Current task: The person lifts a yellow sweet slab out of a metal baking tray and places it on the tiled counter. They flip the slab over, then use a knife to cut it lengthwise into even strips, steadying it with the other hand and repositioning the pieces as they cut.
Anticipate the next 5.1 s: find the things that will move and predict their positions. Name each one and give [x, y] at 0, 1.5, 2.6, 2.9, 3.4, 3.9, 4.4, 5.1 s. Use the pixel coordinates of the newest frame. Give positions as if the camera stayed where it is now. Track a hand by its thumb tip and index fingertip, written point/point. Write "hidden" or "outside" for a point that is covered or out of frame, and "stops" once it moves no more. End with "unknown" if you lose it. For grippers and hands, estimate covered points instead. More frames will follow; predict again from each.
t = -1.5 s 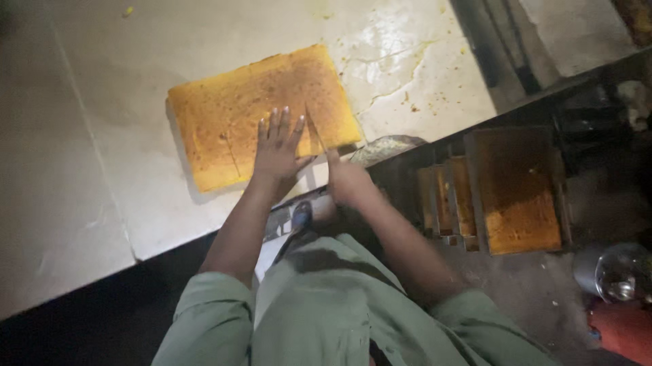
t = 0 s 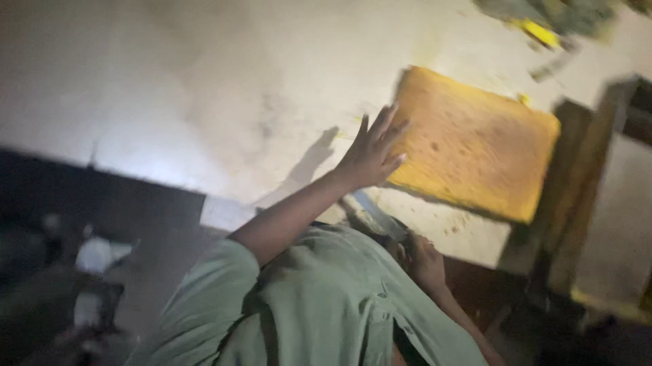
long knife: [382, 219] [441, 176] [331, 196] [320, 184] [311, 239] [339, 208] [346, 213] [303, 79]
large yellow sweet slab: [471, 144] [482, 175] stops
yellow sweet strip: hidden hidden [261, 169] [253, 174] [251, 178] [251, 171] [252, 154] [265, 128]
short yellow sweet trimming: hidden hidden hidden hidden [317, 187] [317, 187] [314, 148] hidden
left hand: [398, 159]/[403, 120] [409, 75]/[423, 44] [320, 186]/[323, 155] [307, 189]/[312, 164] [308, 192]/[314, 161] [309, 223]/[316, 208] [299, 174]/[312, 154] [293, 105]/[303, 77]
right hand: [400, 247]/[407, 230] [405, 205]/[414, 211] [319, 250]/[328, 236] [307, 240]/[323, 222] [295, 295]/[308, 282] [311, 260]/[327, 251] [329, 267]/[347, 251] [259, 140]/[296, 130]

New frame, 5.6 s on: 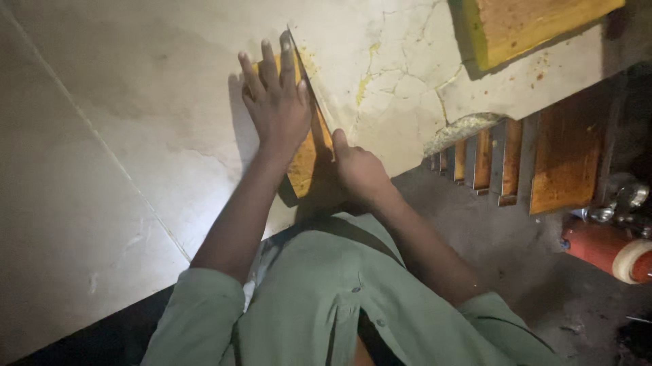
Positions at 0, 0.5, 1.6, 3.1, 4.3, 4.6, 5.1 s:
long knife: [316, 97] [324, 128] [373, 202] [360, 124] [390, 177] [355, 120] [382, 175]
yellow sweet strip: [291, 122] [292, 120] outside [311, 166] stops
left hand: [303, 86]/[286, 45] [318, 152]/[308, 121] [222, 89]/[198, 55] [359, 141]/[347, 111] [360, 141]/[345, 116] [358, 140]/[341, 110] [356, 141]/[338, 116]
right hand: [332, 158]/[337, 141] [342, 183]/[343, 157] [386, 219]/[387, 205] [392, 181]/[390, 160] [413, 248]/[419, 207] [380, 181]/[383, 151] [403, 243]/[403, 202]

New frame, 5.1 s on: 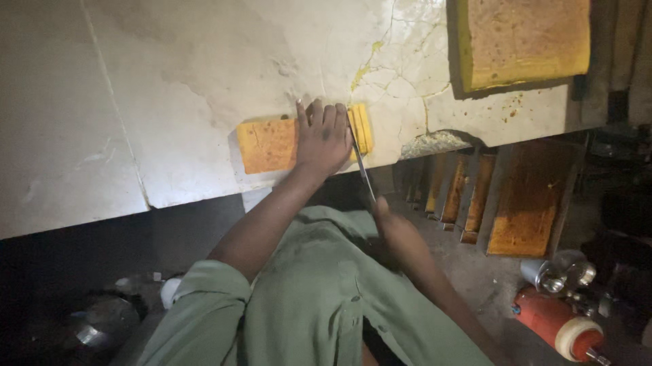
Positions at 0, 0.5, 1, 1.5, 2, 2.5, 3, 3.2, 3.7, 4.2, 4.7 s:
long knife: [364, 171] [347, 131] [339, 98] [344, 142] [343, 151] [327, 93] [334, 134] [323, 95] [332, 131] [340, 168] [327, 153]
left hand: [348, 132]/[337, 106] [343, 130]/[333, 100] [339, 127]/[328, 95] [338, 135]/[324, 103] [333, 133]/[322, 108] [329, 129]/[317, 95] [330, 134]/[317, 104] [324, 128]/[311, 96] [324, 134]/[310, 104] [321, 135]/[307, 105] [313, 133]/[302, 103]
right hand: [368, 238]/[377, 201] [352, 201]/[366, 164] [346, 167]/[356, 141] [354, 196]/[366, 191] [351, 232]/[363, 181] [335, 171]/[345, 140] [348, 202]/[354, 175] [331, 172]/[340, 144] [345, 195]/[351, 164] [345, 242]/[351, 202] [333, 221]/[345, 184]

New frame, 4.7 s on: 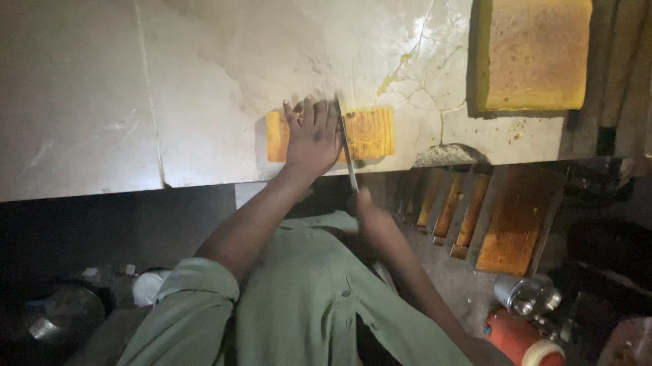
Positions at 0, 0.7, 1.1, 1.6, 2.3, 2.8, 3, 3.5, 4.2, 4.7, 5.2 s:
long knife: [348, 155] [338, 128] [337, 121] [342, 168] [333, 156] [320, 128] [325, 158] [318, 128] [315, 138] [304, 96] [310, 121]
left hand: [337, 134]/[330, 103] [331, 132]/[323, 102] [332, 133]/[324, 102] [330, 136]/[320, 106] [325, 134]/[315, 103] [315, 129]/[307, 100] [316, 133]/[307, 102] [314, 135]/[307, 103] [309, 137]/[301, 102] [304, 131]/[296, 96] [302, 136]/[294, 100]
right hand: [347, 221]/[362, 186] [338, 201]/[352, 168] [337, 195]/[352, 159] [345, 246]/[354, 207] [335, 226]/[347, 197] [323, 206]/[337, 173] [326, 233]/[339, 200] [318, 201]/[336, 165] [317, 223]/[338, 174] [311, 177]/[318, 153] [317, 198]/[327, 165]

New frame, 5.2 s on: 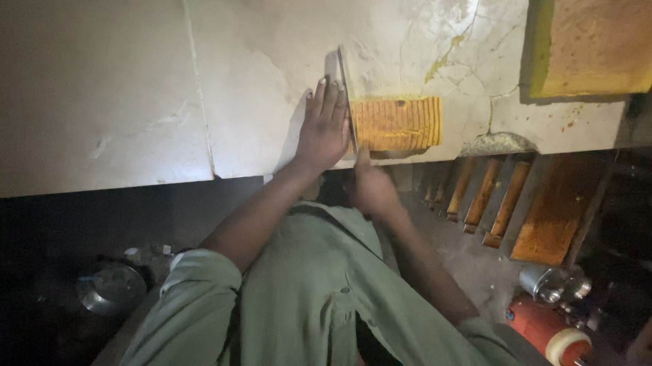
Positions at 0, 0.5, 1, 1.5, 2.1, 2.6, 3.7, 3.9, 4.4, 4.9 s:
long knife: [349, 107] [351, 151] [352, 154] [332, 77] [331, 83] [336, 119] [321, 93] [322, 104] [326, 95] [462, 112]
short yellow sweet trimming: hidden hidden hidden hidden hidden hidden hidden hidden [309, 118] [202, 62]
left hand: [345, 123]/[338, 86] [342, 124]/[335, 90] [337, 120]/[331, 86] [333, 119]/[327, 83] [329, 121]/[324, 82] [329, 124]/[322, 85] [316, 121]/[306, 89] [316, 126]/[312, 90] [302, 115]/[289, 85] [253, 67]/[220, 35]
right hand: [355, 187]/[366, 153] [354, 222]/[367, 189] [349, 203]/[365, 196] [334, 163]/[345, 137] [328, 161]/[341, 136] [340, 189]/[349, 163] [317, 169]/[339, 137] [316, 190]/[334, 167] [316, 172]/[334, 149] [438, 181]/[449, 161]

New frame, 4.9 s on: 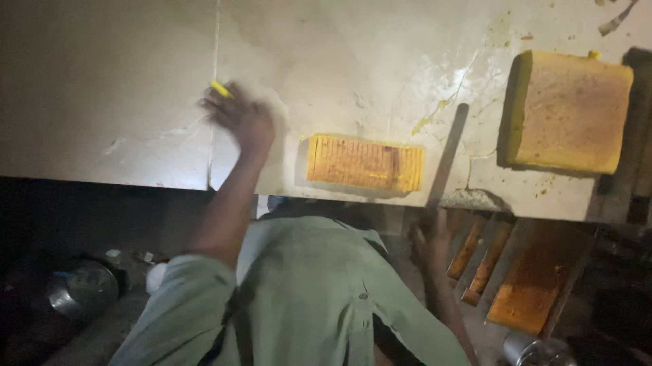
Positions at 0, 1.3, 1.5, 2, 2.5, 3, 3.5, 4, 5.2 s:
long knife: [445, 168] outside [200, 32] [443, 203] [466, 201] [552, 153] [443, 143] [411, 184] [426, 177]
yellow sweet strip: hidden hidden hidden hidden hidden [514, 125] [343, 155] [348, 159] [347, 162]
short yellow sweet trimming: [221, 90] [470, 10] [470, 10] [470, 10] [470, 10] [470, 10] hidden hidden hidden
left hand: [264, 101]/[241, 71] outside outside [337, 192]/[336, 158] [473, 142]/[490, 124] [540, 89]/[545, 66] [341, 158]/[319, 124] [393, 193]/[410, 146] [399, 212]/[400, 200]
right hand: [418, 227]/[430, 210] outside [234, 82]/[236, 75] [410, 244]/[428, 237] [455, 244]/[463, 240] [513, 187]/[518, 184] [433, 193]/[430, 187] [407, 238]/[413, 226] [404, 235]/[417, 227]

